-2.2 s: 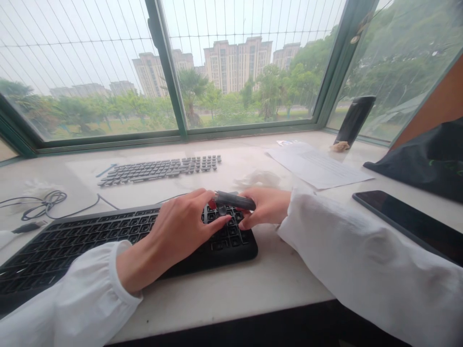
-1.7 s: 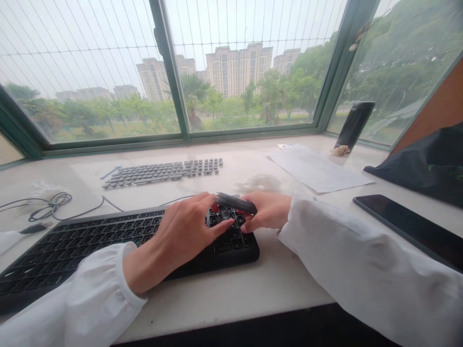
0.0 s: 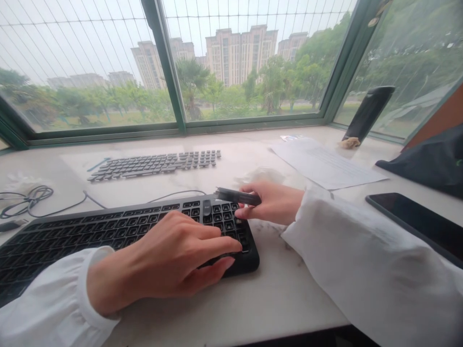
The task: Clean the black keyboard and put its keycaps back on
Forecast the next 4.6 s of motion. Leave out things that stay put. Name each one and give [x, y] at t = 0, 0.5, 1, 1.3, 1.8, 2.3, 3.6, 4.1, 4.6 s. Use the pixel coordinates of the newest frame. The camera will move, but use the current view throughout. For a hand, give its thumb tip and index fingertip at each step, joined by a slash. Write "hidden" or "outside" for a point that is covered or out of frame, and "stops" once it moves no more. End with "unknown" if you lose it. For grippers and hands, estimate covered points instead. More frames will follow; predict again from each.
black pen-shaped cleaning tool: [239, 197] [250, 182] [246, 187] [244, 188] [240, 192] stops
long black Enter keycap: [207, 207] [207, 207] [210, 204] [236, 226] [242, 233] [243, 239] [244, 237] [245, 240] [241, 237]
left hand: [222, 258]/[238, 250] [211, 220]/[209, 191] [211, 214]/[207, 200] [236, 239]/[232, 218] [241, 251]/[239, 228] [243, 252]/[243, 237] [246, 250]/[243, 237] [238, 251]/[245, 244] [231, 254]/[242, 254]
right hand: [237, 219]/[243, 211] [250, 191]/[255, 185] [250, 194]/[255, 193] [245, 190]/[253, 188] [234, 213]/[244, 214] [244, 241]/[243, 226] [247, 248]/[243, 231] stops

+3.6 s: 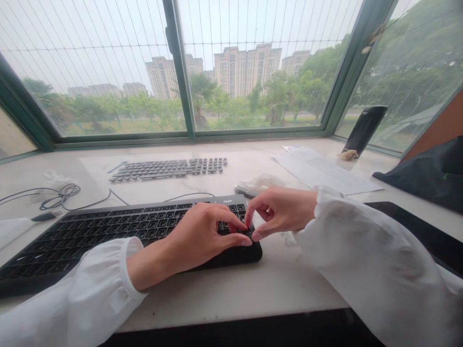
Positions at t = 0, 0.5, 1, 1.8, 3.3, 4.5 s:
left hand: [252, 242]/[249, 232] [245, 242]/[251, 238] [239, 244]/[248, 247] [234, 227]/[241, 229] [232, 228]/[239, 229] [234, 240]/[239, 244]
right hand: [252, 241]/[249, 228] [253, 242]/[250, 229] [253, 244]/[249, 229] [250, 245]/[246, 231] [247, 248]/[251, 233] [247, 250]/[252, 231]

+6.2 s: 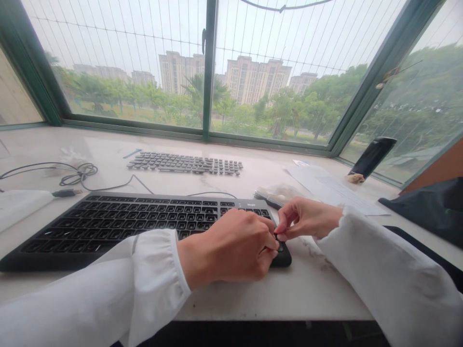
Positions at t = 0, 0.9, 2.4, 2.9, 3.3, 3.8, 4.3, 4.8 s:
crumpled white wipe: [282, 193] [282, 193] [282, 193] [283, 191] [280, 171] [283, 171] [278, 167] [275, 168]
left hand: [272, 250]/[271, 259] [264, 222]/[259, 229] [262, 276]/[254, 205] [258, 274]/[257, 202] [263, 238]/[259, 195] [245, 166]/[239, 161] [243, 168]/[241, 164] [242, 169]/[241, 165]
right hand: [280, 240]/[283, 235] [276, 239]/[288, 221] [284, 179]/[291, 186] [275, 194]/[275, 188] [280, 165]/[276, 168] [283, 169]/[279, 171] [276, 170]/[273, 172] [274, 172]/[271, 173]

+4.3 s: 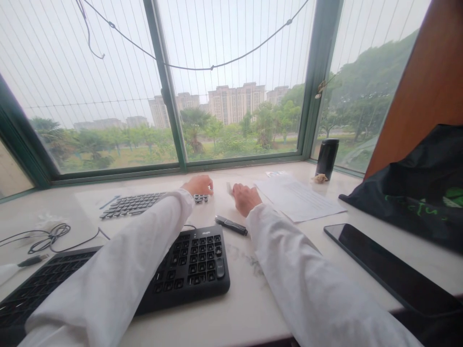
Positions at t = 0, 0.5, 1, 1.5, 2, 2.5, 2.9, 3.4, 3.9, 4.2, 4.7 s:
long black keycap: hidden hidden [211, 190] [218, 188] [208, 197] [193, 210] [193, 206] [195, 204] [197, 206] [196, 204] [198, 208]
crumpled white wipe: [231, 190] [229, 191] [230, 191] [223, 185] [196, 213] [190, 219] [196, 218] [196, 212] [194, 220] [195, 224] [198, 225]
left hand: [212, 193]/[212, 189] [212, 194]/[211, 191] [210, 196]/[212, 191] [217, 193]/[218, 186] [202, 212]/[201, 205] [196, 215]/[197, 206] [197, 215]/[194, 200] [199, 213]/[196, 198] [200, 214]/[196, 205] [200, 211]/[194, 202] [203, 214]/[197, 206]
right hand: [235, 192]/[234, 193] [233, 193]/[234, 195] [234, 194]/[234, 195] [227, 189]/[227, 190] [199, 210]/[204, 201] [190, 207]/[198, 205] [199, 198]/[199, 201] [198, 199]/[200, 194] [194, 205]/[209, 202] [195, 204]/[208, 205] [197, 211]/[220, 202]

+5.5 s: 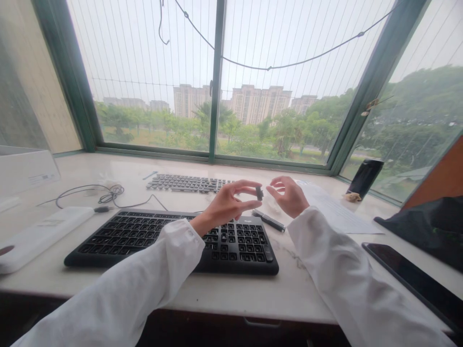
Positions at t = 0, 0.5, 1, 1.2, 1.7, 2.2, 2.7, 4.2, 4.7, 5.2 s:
long black keycap: [259, 194] [259, 207] [262, 229] [263, 230] [264, 236] stops
left hand: [262, 203]/[262, 186] [258, 215]/[264, 204] [268, 243]/[265, 229] [264, 229]/[261, 226] [257, 221]/[255, 225] [259, 228]/[260, 229] [258, 233]/[262, 236] [256, 230]/[262, 236] [255, 226]/[260, 231] [254, 225]/[258, 231]
right hand: [265, 188]/[270, 186] [260, 208]/[261, 207] [265, 232]/[267, 232] [264, 233]/[267, 235] [263, 233]/[269, 236] [264, 233]/[269, 237] [261, 233]/[267, 237] [267, 246]/[266, 238] stops

